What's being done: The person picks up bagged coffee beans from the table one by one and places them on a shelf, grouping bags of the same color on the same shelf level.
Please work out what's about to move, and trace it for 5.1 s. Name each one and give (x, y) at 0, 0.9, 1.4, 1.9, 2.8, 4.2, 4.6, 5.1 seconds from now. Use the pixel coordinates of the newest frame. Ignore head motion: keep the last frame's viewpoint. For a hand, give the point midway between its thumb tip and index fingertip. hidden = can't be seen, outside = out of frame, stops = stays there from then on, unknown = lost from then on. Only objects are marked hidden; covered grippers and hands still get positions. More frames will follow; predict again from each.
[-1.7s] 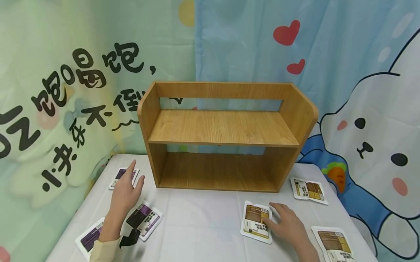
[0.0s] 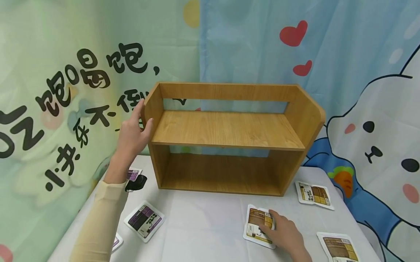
yellow and brown coffee bag: (260, 226) (254, 224) (245, 208) (231, 190) (201, 142) (182, 122) (180, 122) (180, 126)
right hand: (273, 212) (265, 209) (255, 196) (242, 179) (214, 134) (197, 115) (196, 116) (195, 120)

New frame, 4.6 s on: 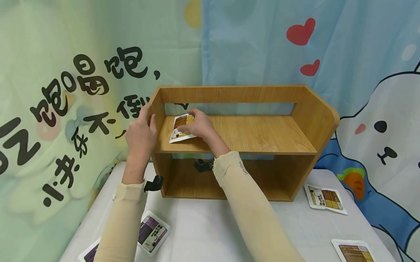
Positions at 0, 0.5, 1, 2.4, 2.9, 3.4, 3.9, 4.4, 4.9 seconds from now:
yellow and brown coffee bag: (325, 199) (325, 199) (325, 199) (325, 199) (325, 199) (325, 199) (323, 199) (322, 198) (317, 196)
right hand: (199, 120) (198, 124) (199, 124) (315, 146) (370, 167) (353, 191) (344, 202) (337, 199) (331, 191)

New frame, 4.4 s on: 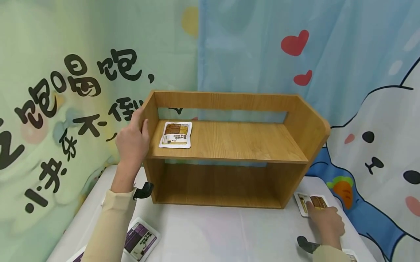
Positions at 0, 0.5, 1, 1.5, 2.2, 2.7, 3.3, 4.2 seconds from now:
yellow and brown coffee bag: (312, 205) (308, 203) (307, 201) (310, 204) (317, 212) (324, 219) (310, 216) (265, 185)
right hand: (327, 205) (321, 197) (321, 195) (322, 197) (328, 201) (332, 206) (319, 202) (275, 173)

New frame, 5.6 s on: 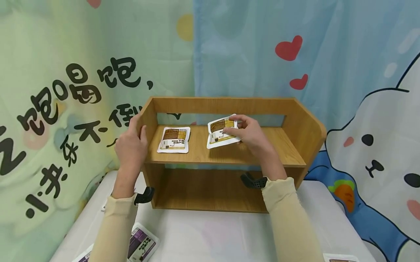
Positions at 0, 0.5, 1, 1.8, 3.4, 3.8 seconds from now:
right hand: (239, 125) (236, 127) (236, 130) (237, 135) (302, 186) (325, 206)

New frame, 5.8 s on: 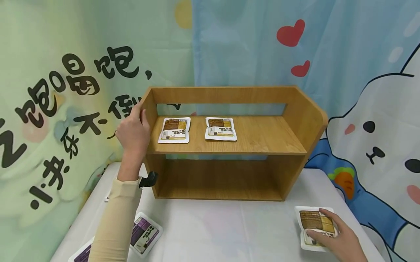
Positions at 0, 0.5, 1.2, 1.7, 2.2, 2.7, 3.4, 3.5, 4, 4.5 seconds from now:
yellow and brown coffee bag: (317, 229) (303, 207) (288, 158) (277, 136) (269, 128) (264, 129) stops
right hand: (321, 213) (309, 190) (294, 146) (285, 125) (277, 119) (273, 120) stops

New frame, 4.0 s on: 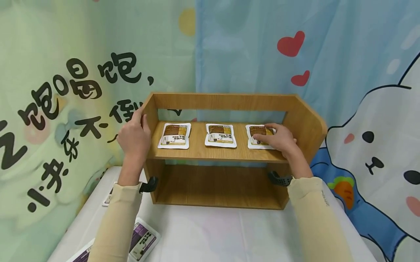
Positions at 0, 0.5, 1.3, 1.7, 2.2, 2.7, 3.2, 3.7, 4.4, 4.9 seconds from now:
purple coffee bag: (142, 239) (142, 239) (142, 239) (142, 239) (142, 239) (142, 239) (142, 239) (143, 239) (145, 232) (158, 227)
left hand: (163, 111) (163, 112) (163, 113) (163, 112) (160, 118) (141, 167) (144, 213) (157, 226) (162, 221) (176, 216)
right hand: (271, 130) (273, 128) (313, 111) (320, 117) (322, 122) stops

